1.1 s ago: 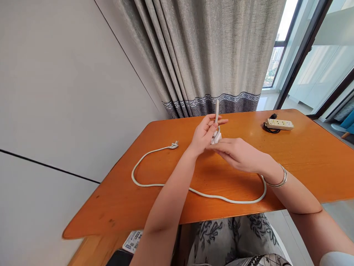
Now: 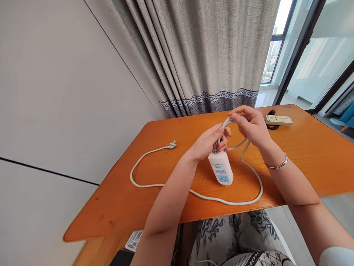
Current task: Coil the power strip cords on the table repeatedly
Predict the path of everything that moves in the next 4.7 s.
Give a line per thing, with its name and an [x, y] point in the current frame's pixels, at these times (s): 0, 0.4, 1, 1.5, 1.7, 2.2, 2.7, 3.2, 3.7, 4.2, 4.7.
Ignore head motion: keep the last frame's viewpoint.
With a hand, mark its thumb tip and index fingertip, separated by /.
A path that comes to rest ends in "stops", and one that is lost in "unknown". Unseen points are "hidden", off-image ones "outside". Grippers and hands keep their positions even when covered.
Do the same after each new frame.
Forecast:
white power strip with blue sockets and grey cord: [221, 168] [225, 163] [227, 164] [224, 159] [222, 153] [204, 138] [197, 136] [212, 141] [195, 142] [206, 159] [218, 169]
left hand: [227, 127]/[229, 135] [217, 116]/[217, 126] [200, 111]/[202, 127] [197, 108]/[201, 131] [192, 106]/[198, 128] [142, 98]/[167, 119] [164, 101]/[179, 115] [214, 124]/[215, 119] [194, 115]/[199, 120] [220, 130]/[216, 140] [212, 118]/[208, 135]
right hand: [228, 113]/[229, 117] [233, 112]/[226, 114] [232, 111]/[227, 119] [226, 108]/[223, 124] [223, 112]/[218, 127] [221, 136]/[214, 129] [222, 143]/[209, 132] [223, 154]/[210, 148] [213, 170]/[208, 143] [232, 117]/[226, 112] [228, 114]/[225, 131]

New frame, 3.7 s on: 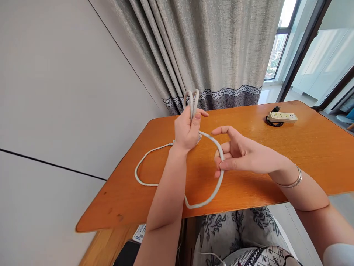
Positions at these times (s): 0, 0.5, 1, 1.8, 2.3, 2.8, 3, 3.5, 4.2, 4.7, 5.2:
white power strip with blue sockets and grey cord: [198, 138] [210, 155] [221, 165] [220, 163] [220, 163] [226, 160] [227, 162] [222, 161] [222, 161] [221, 161] [220, 158]
left hand: [197, 111]/[202, 116] [224, 126]/[219, 136] [215, 114]/[211, 131] [215, 116]/[218, 128] [217, 114]/[220, 126] [220, 114]/[223, 128] [220, 117]/[222, 128] [215, 110]/[219, 126] [206, 108]/[207, 123] [212, 110]/[218, 118] [207, 108]/[215, 120]
right hand: [217, 166]/[212, 139] [236, 113]/[230, 108] [232, 110]/[228, 127] [231, 108]/[230, 124] [235, 108]/[233, 122] [240, 101]/[236, 113] [240, 96]/[234, 108] [240, 97]/[235, 110] [228, 112]/[223, 110] [237, 106]/[231, 105] [235, 108]/[224, 108]

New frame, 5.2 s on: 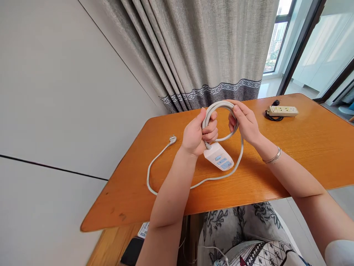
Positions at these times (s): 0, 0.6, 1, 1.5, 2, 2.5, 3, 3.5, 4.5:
white power strip with blue sockets and grey cord: [218, 156] [210, 138] [211, 140] [194, 127] [199, 131] [209, 133] [200, 127] [203, 147] [219, 157]
left hand: [203, 104]/[212, 117] [154, 97]/[168, 108] [149, 100]/[166, 109] [117, 108]/[140, 109] [139, 108]/[170, 113] [182, 105]/[197, 120] [197, 109]/[199, 117] [212, 112]/[211, 124] [183, 100]/[197, 122]
right hand: [232, 103]/[221, 103] [215, 125]/[214, 121] [219, 123]/[212, 115] [214, 134]/[208, 114] [215, 141]/[205, 128] [213, 148]/[209, 150] [206, 156]/[204, 129] [223, 119]/[221, 119] [238, 107]/[219, 120]

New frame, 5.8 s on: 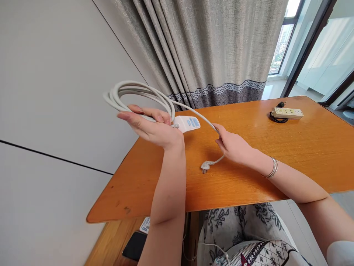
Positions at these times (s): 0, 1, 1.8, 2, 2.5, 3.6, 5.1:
white power strip with blue sockets and grey cord: [186, 123] [220, 150] [227, 160] [231, 157] [229, 161] [226, 140] [236, 119]
left hand: [104, 116]/[138, 108] [234, 123]/[231, 135] [199, 102]/[213, 128] [181, 100]/[203, 117] [182, 101]/[203, 113] [234, 128]/[231, 123] [229, 122]/[222, 107]
right hand: [218, 141]/[212, 126] [233, 133]/[233, 128] [248, 110]/[238, 109] [249, 107]/[223, 107] [243, 109]/[230, 116] [251, 99]/[244, 103] [232, 111]/[233, 116]

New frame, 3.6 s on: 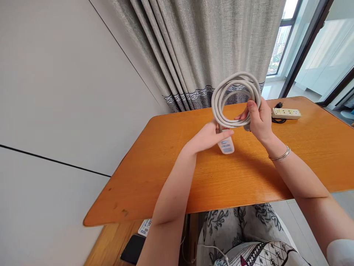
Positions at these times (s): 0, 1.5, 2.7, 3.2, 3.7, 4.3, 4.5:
white power strip with blue sockets and grey cord: [225, 141] [234, 120] [244, 119] [278, 129] [304, 136] stops
left hand: [233, 129]/[230, 124] [228, 123]/[220, 108] [220, 117]/[215, 111] [227, 135]/[225, 131] [229, 141]/[230, 135] [230, 139]/[230, 135] [225, 139]/[228, 134]
right hand: [249, 100]/[242, 104] [231, 112]/[232, 117] [246, 112]/[247, 118] unknown

